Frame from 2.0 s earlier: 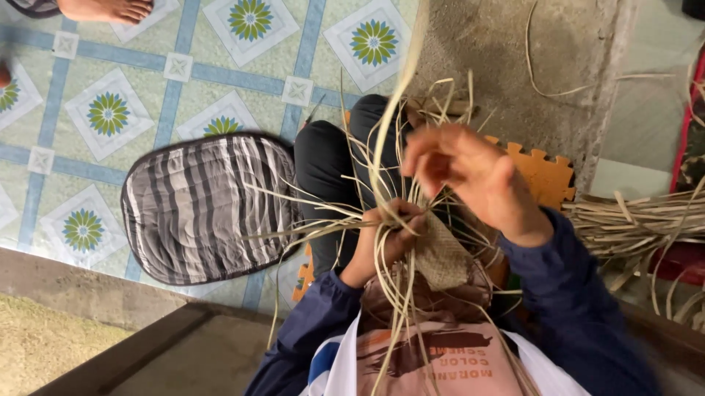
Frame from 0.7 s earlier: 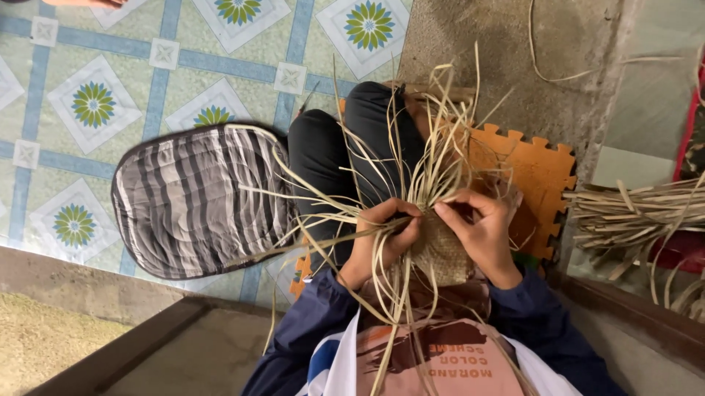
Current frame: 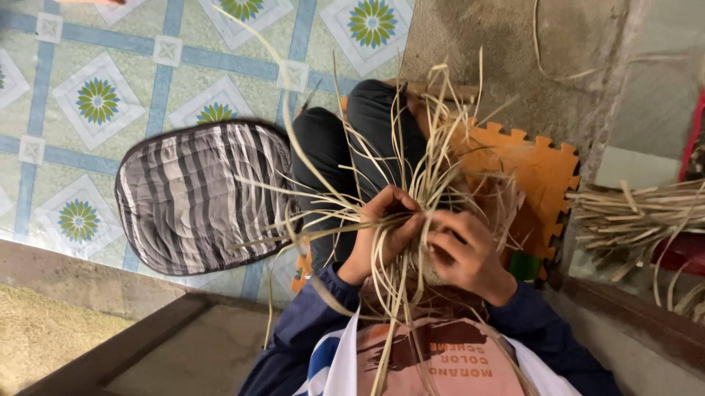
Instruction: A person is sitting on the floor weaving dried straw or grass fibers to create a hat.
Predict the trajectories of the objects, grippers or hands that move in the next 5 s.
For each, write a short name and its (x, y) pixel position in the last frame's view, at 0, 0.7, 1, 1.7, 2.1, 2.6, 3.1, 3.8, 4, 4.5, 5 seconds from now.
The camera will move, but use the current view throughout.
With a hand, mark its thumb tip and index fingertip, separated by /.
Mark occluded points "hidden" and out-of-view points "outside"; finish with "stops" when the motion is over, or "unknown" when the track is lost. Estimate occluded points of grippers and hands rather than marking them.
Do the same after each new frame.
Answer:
partly woven straw hat with loose strands: (425, 231) (391, 173) (406, 214) (422, 230) (423, 226) (416, 219) (424, 219) (418, 225) (416, 225) (419, 222) (400, 182)
left hand: (425, 217)/(415, 208) (363, 140)/(347, 133) (388, 193)/(393, 174) (420, 211)/(421, 203) (413, 201)/(404, 206) (411, 195)/(405, 202) (411, 194)/(396, 194) (428, 212)/(425, 203) (424, 217)/(421, 209) (413, 205)/(412, 199) (392, 145)/(393, 139)
right hand: (428, 238)/(422, 237) (486, 288)/(474, 276) (555, 222)/(547, 206) (388, 200)/(380, 197) (426, 195)/(422, 190) (420, 217)/(421, 222) (449, 237)/(463, 248) (444, 240)/(416, 214) (437, 245)/(411, 222) (437, 245)/(414, 227) (576, 176)/(542, 164)

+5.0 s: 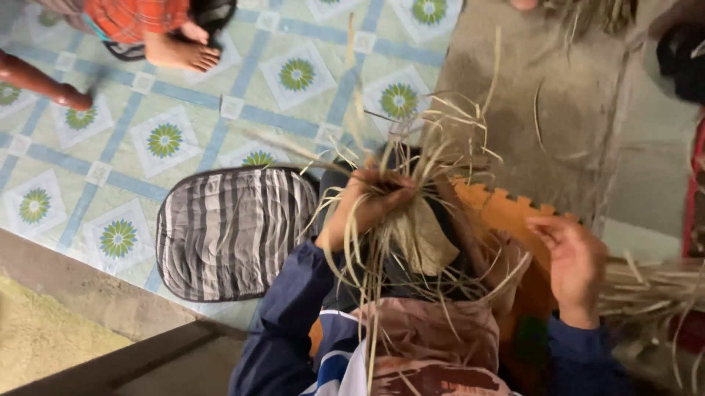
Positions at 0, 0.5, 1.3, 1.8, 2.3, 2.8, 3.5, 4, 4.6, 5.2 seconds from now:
partly woven straw hat with loose strands: (416, 222) (423, 205) (435, 211) (431, 226) (427, 222) (421, 236) (431, 166) (423, 218) (434, 254) (434, 275)
left hand: (412, 191)/(413, 187) (447, 171)/(443, 175) (205, 205)/(225, 202) (442, 393)/(496, 338) (441, 208)/(433, 210) (418, 223)/(405, 226) (393, 131)/(400, 146) (392, 200)/(385, 213) (441, 267)/(435, 278) (436, 261)/(432, 273)
right hand: (571, 234)/(542, 223) (389, 213)/(443, 163) (411, 206)/(442, 189) (405, 240)/(439, 238) (425, 228)/(434, 220) (405, 253)/(430, 229) (377, 229)/(378, 194) (589, 217)/(534, 181) (453, 302)/(466, 279) (429, 294)/(453, 291)

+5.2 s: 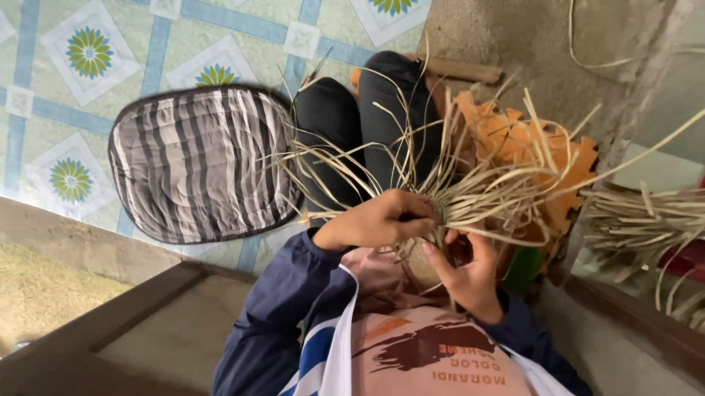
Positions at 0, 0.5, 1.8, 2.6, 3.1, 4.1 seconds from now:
partly woven straw hat with loose strands: (432, 233) (448, 233) (435, 232) (442, 247) (437, 239) (439, 235)
left hand: (437, 227)/(431, 239) (452, 228)/(442, 247) (434, 229)/(433, 240) (437, 242)/(437, 245) (437, 236)/(440, 240) (445, 225)/(440, 221)
right hand: (423, 247)/(450, 243) (457, 236)/(470, 229) (445, 241)/(440, 235) (567, 202)/(520, 233) (433, 257)/(436, 247) (452, 209)/(450, 203)

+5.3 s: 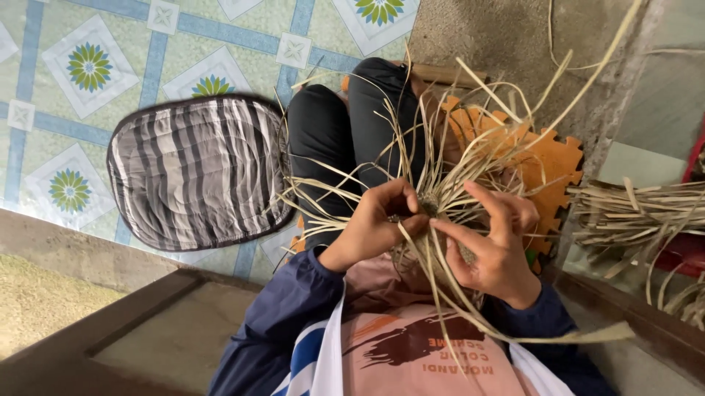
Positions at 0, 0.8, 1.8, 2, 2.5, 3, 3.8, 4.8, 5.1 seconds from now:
left hand: (428, 222)/(419, 210) (419, 230)/(413, 198) (428, 218)/(420, 202) (271, 138)/(305, 131) (437, 214)/(419, 203) (415, 217)/(402, 215) (422, 236)/(422, 225) (425, 231)/(414, 203) (425, 230)/(420, 216)
right hand: (449, 232)/(436, 226) (438, 203)/(443, 189) (420, 244)/(424, 239) (427, 237)/(420, 235) (428, 241)/(431, 240) (425, 238)/(425, 238) (438, 216)/(443, 211) (438, 239)/(431, 240) (432, 220)/(433, 219)

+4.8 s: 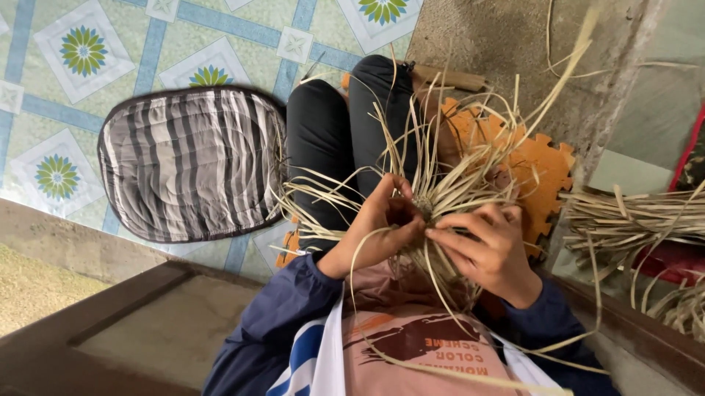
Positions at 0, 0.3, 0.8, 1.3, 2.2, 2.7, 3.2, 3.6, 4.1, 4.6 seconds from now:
partly woven straw hat with loose strands: (432, 231) (430, 231) (433, 226) (455, 202) (417, 220) (429, 227) (424, 231) (429, 229) (425, 224) (420, 223)
left hand: (424, 226)/(415, 198) (425, 224)/(421, 211) (412, 218)/(407, 185) (462, 194)/(502, 166) (418, 217)/(414, 187) (423, 216)/(429, 204) (426, 227)/(435, 211) (427, 221)/(441, 201) (422, 222)/(439, 172) (419, 218)/(429, 177)
right hand: (438, 234)/(430, 235) (432, 215)/(434, 214) (427, 193)/(425, 184) (488, 192)/(503, 204) (409, 250)/(410, 235) (442, 224)/(454, 210) (429, 221)/(434, 223) (436, 212)/(441, 209) (437, 216)/(436, 213) (419, 234)/(420, 229)

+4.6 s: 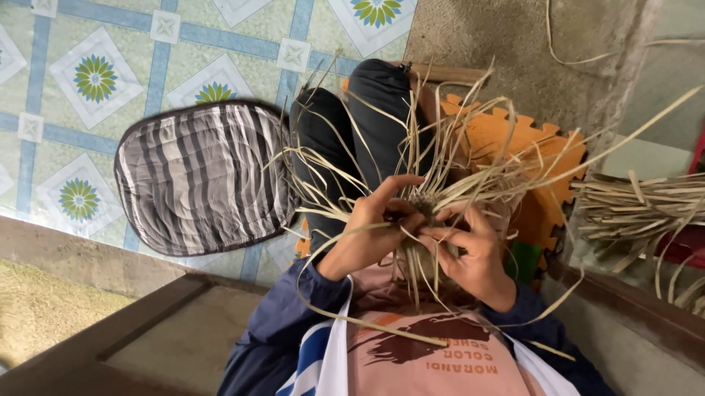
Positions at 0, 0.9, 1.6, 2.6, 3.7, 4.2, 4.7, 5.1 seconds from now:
partly woven straw hat with loose strands: (422, 225) (431, 228) (420, 226) (412, 213) (417, 225) (419, 227) stops
left hand: (420, 221)/(426, 180) (421, 236)/(421, 202) (415, 211)/(404, 182) (162, 163)/(202, 168) (419, 216)/(418, 220) (420, 233)/(418, 217) (419, 220)/(416, 212) (412, 220)/(408, 212)
right hand: (423, 236)/(423, 231) (697, 239)/(656, 160) (506, 271)/(484, 337) (392, 245)/(388, 235) (415, 240)/(416, 234) (423, 225)/(430, 210) (425, 218)/(423, 212) (421, 215)/(426, 213)

